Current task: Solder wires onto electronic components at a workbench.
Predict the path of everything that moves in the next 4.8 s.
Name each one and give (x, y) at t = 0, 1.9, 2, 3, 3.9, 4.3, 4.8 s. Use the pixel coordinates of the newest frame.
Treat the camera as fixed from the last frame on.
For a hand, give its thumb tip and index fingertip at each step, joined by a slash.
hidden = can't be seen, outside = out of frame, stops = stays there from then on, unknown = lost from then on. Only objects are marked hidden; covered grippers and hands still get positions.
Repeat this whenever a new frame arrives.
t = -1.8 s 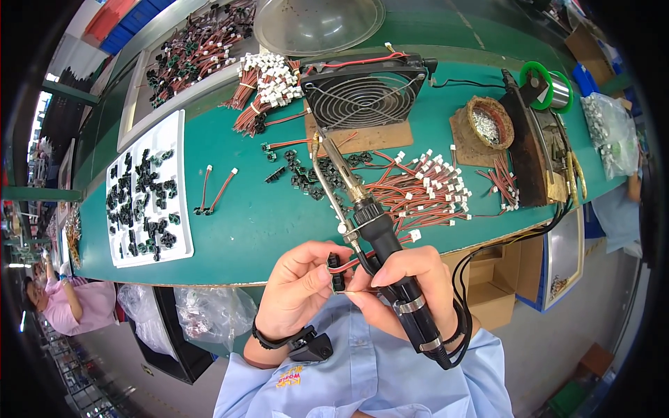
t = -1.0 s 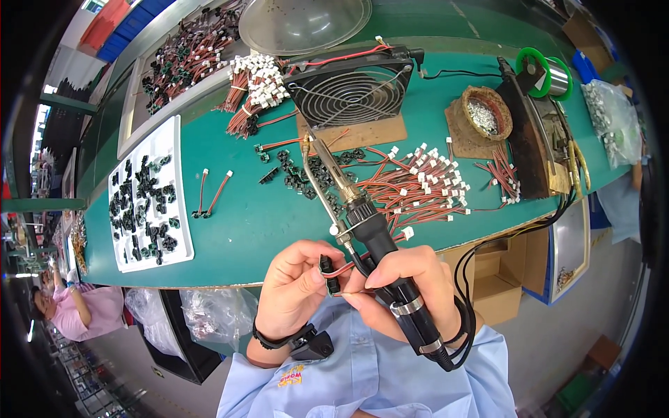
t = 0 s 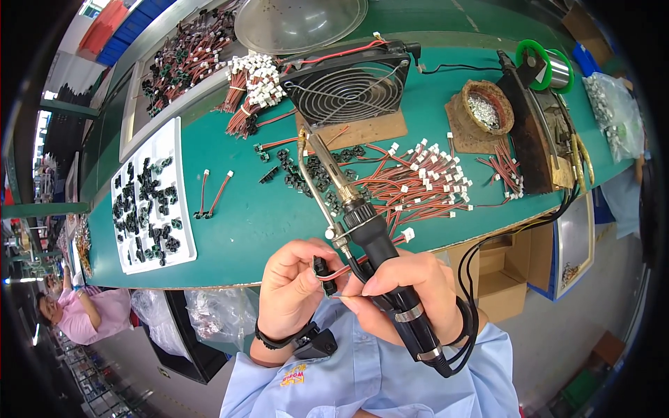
pair of small green-and-black circuit boards with lead: (325, 275) (328, 277) (327, 277) (329, 279) (333, 280) (337, 283) (337, 287)
left hand: (310, 281)/(322, 257) (313, 280)/(325, 259) (313, 280)/(325, 259) (315, 277)/(330, 259) (318, 282)/(331, 260) (323, 284)/(332, 262) (330, 290)/(332, 267)

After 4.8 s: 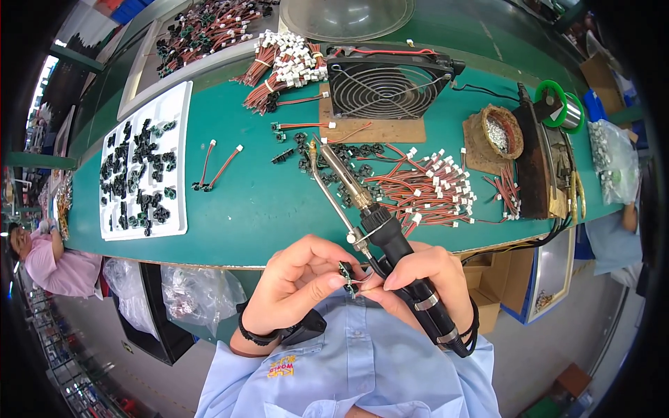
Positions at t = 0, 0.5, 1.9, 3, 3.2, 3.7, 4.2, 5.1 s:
black soldering iron with solder feed tube: (393, 245) (431, 226) (409, 293) (411, 293) (411, 294) (413, 298) (503, 220) (444, 241)
pair of small green-and-black circuit boards with lead: (348, 279) (341, 261) (321, 224) (324, 225) (324, 226) (326, 227) (322, 236) (228, 187)
red-black wire with white connector: (363, 292) (383, 256) (361, 205) (364, 205) (364, 205) (366, 207) (382, 227) (254, 168)
left hand: (342, 281)/(345, 259) (338, 263)/(331, 247) (323, 233)/(311, 218) unknown
right hand: (365, 294)/(393, 275) (383, 276)/(413, 246) (401, 319)/(409, 301) (402, 320)/(411, 301) (402, 321)/(411, 302) (402, 323)/(412, 305) (495, 214)/(513, 193) (410, 253)/(424, 251)

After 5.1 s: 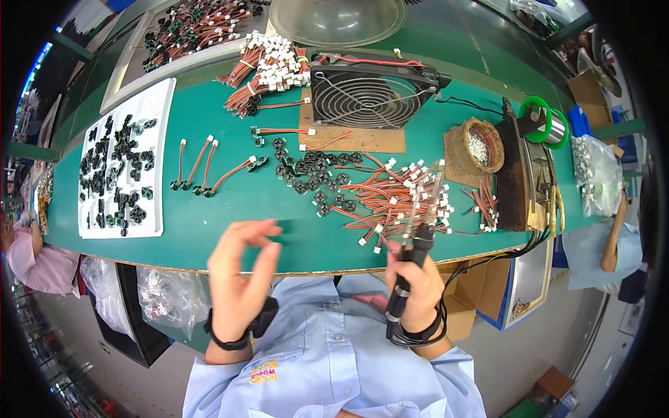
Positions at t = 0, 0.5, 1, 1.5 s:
black soldering iron with solder feed tube: (418, 251) (435, 255) (393, 252) (436, 251)
thin red-black wire: hidden (372, 264) (358, 273) (409, 274)
left hand: (275, 250)/(270, 224) (341, 268)/(338, 256) (340, 288)/(344, 268) (310, 239)/(314, 194)
right hand: (384, 262)/(398, 261) (397, 275)/(420, 274) (366, 288)/(380, 277) (397, 276)/(427, 272)

